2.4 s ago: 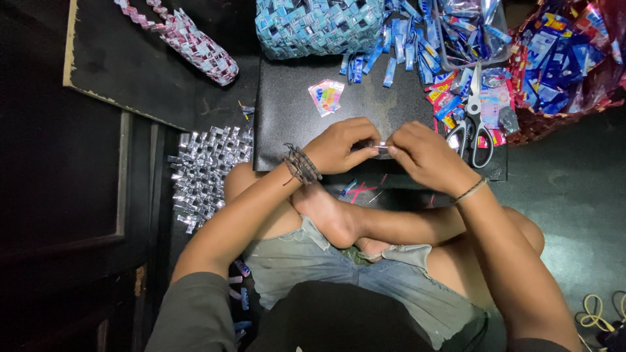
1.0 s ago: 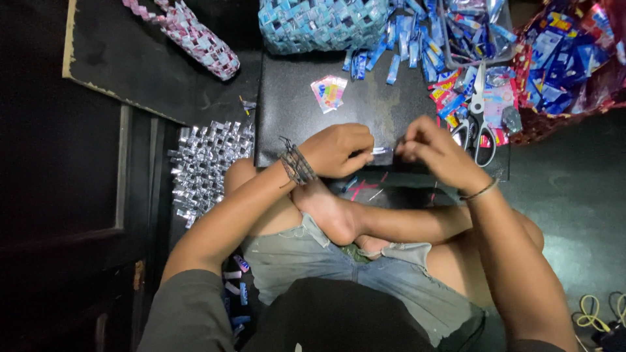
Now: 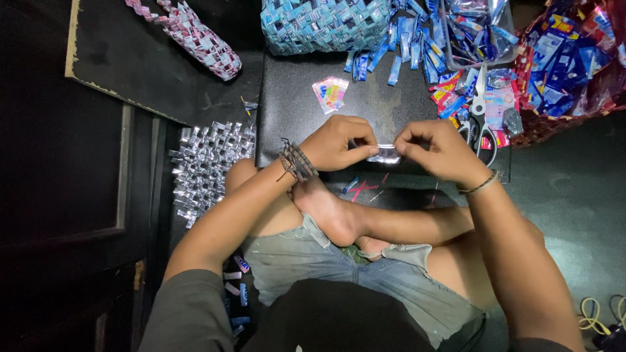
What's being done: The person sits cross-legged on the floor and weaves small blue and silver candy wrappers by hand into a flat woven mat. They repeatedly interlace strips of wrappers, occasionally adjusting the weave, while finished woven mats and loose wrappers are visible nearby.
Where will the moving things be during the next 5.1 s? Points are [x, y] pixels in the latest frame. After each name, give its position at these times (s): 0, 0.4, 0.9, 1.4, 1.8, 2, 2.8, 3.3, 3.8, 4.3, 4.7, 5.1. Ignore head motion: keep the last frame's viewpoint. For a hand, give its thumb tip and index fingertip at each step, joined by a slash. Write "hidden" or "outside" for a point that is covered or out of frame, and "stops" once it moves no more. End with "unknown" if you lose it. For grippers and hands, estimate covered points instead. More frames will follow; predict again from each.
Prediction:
silver and blue foil wrapper: [385, 153] [380, 150] [381, 148] [379, 147] [379, 148] [382, 146] [379, 152] [379, 152] [383, 148] [386, 133] stops
left hand: [377, 146]/[372, 152] [374, 142]/[370, 147] [374, 140]/[373, 145] [376, 140]/[374, 142] [373, 142]/[369, 146] [373, 141]/[368, 145] [371, 148]/[365, 151] [374, 148]/[377, 150] [376, 146]/[379, 147] [376, 133]/[379, 127] [370, 124]/[373, 114] [372, 126]/[373, 125]
right hand: [397, 148]/[400, 151] [387, 153]/[391, 146] [389, 146]/[389, 143] [382, 151]/[380, 142] [387, 143]/[388, 146] [407, 136]/[392, 137] [390, 156]/[387, 144] [389, 154]/[389, 149] [390, 153]/[392, 149] [387, 136]/[393, 118] [390, 128]/[395, 113] [396, 127]/[397, 111]

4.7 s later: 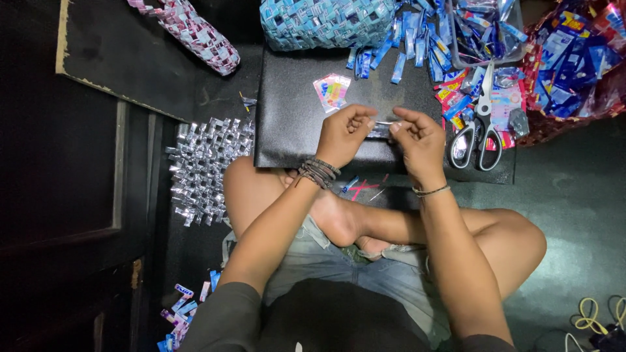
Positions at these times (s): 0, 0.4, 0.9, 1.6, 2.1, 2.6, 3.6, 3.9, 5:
left hand: [372, 121]/[375, 111] [375, 124]/[375, 122] [372, 123]/[375, 124] [368, 119]/[373, 123] [369, 121]/[375, 124] [366, 118]/[363, 104] [376, 119]/[375, 122] [375, 124]/[378, 119] [368, 131]/[375, 127]
right hand: [393, 125]/[398, 109] [398, 124]/[400, 108] [388, 123]/[390, 124] [397, 119]/[390, 126] [384, 126]/[384, 124] [396, 125]/[396, 117] [390, 122]/[393, 123] [394, 123]/[394, 119] [401, 130]/[398, 129]

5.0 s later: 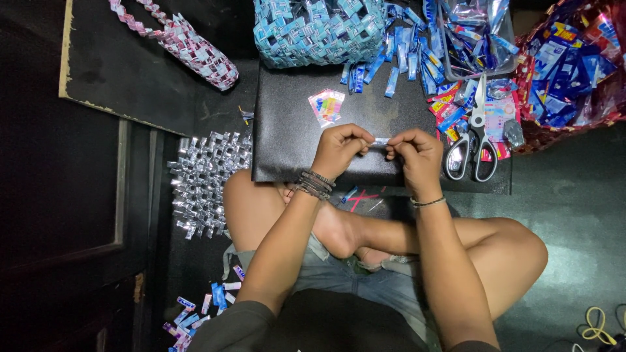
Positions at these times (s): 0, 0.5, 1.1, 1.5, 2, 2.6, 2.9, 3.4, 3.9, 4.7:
left hand: [363, 142]/[371, 139] [364, 139]/[371, 132] [369, 131]/[375, 128] [374, 136]/[376, 137] [372, 134]/[373, 137] [372, 135]/[375, 135] [369, 122]/[375, 132] [372, 130]/[375, 134] [367, 127]/[371, 134] [374, 130]/[375, 136]
right hand: [396, 142]/[393, 140] [404, 140]/[395, 137] [386, 132]/[385, 137] [385, 131]/[385, 137] [394, 126]/[389, 140] [383, 130]/[383, 136] [386, 129]/[385, 135] [384, 130]/[386, 136] [391, 130]/[387, 135] [393, 132]/[385, 132]

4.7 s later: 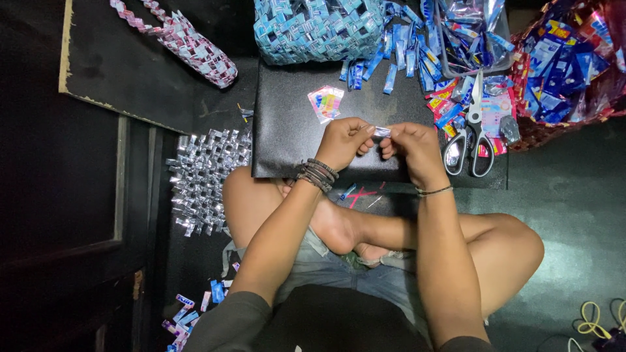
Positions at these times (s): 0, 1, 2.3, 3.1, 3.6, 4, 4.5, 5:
left hand: [372, 129]/[374, 134] [364, 124]/[368, 128] [370, 129]/[374, 119] [369, 133]/[372, 117] [363, 129]/[359, 122] [365, 133]/[366, 118] [368, 131]/[370, 120] [371, 139]/[370, 137]
right hand: [391, 130]/[383, 130] [389, 126]/[390, 132] [390, 137]/[391, 132] [387, 139]/[387, 131] [382, 139]/[388, 136] [387, 134]/[386, 133] [385, 136]/[394, 133] [387, 141]/[384, 133]

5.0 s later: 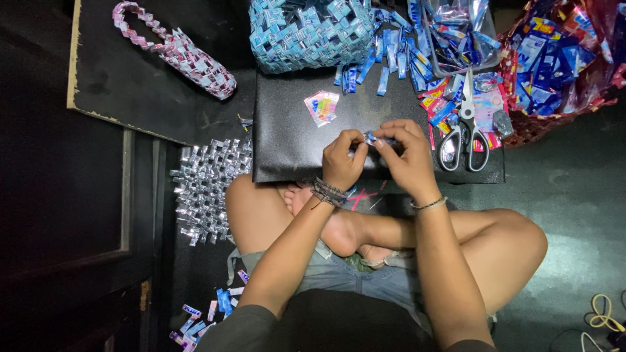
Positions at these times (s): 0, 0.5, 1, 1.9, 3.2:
silver and blue foil wrapper: [371, 138] [375, 143] [362, 143] [363, 142] [370, 154]
left hand: [363, 142]/[361, 140] [365, 142]/[367, 141] [349, 135]/[353, 133] [348, 132]/[351, 130] [355, 147]/[363, 151]
right hand: [378, 143]/[375, 136] [380, 141]/[380, 144] [373, 152]/[373, 150] [364, 159]/[369, 141] [375, 171]/[380, 168]

